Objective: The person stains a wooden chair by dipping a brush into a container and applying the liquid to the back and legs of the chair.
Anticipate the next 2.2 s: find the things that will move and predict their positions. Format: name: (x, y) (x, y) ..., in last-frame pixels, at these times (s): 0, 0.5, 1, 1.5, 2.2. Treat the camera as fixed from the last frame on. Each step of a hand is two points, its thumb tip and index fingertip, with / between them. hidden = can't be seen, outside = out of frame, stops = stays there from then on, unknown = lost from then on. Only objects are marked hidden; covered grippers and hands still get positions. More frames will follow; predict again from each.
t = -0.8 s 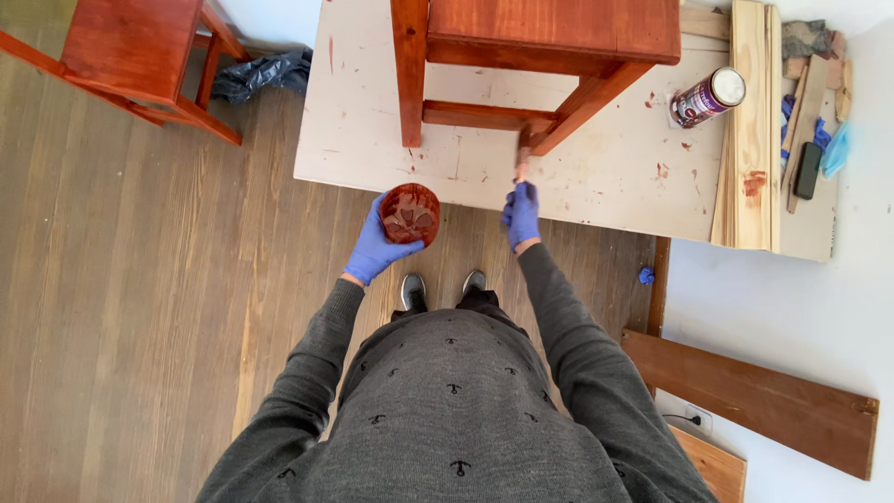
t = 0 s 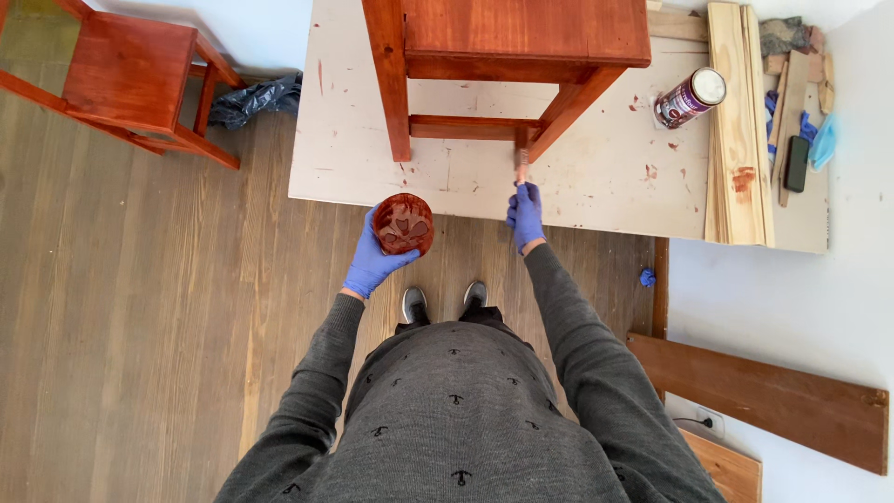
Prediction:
small round container of red-brown stain: (402, 226) (402, 231) (439, 235) (530, 244) (623, 209)
paintbrush with wooden handle: (522, 166) (440, 184) (514, 237) (636, 275) (735, 232)
left hand: (422, 258)/(389, 204) (422, 263)/(390, 211) (453, 266)/(428, 213) (538, 279)/(521, 221) (630, 243)/(615, 188)
right hand: (519, 183)/(516, 183) (453, 197)/(450, 192) (519, 255)/(516, 243) (631, 315)/(636, 281) (726, 261)/(726, 255)

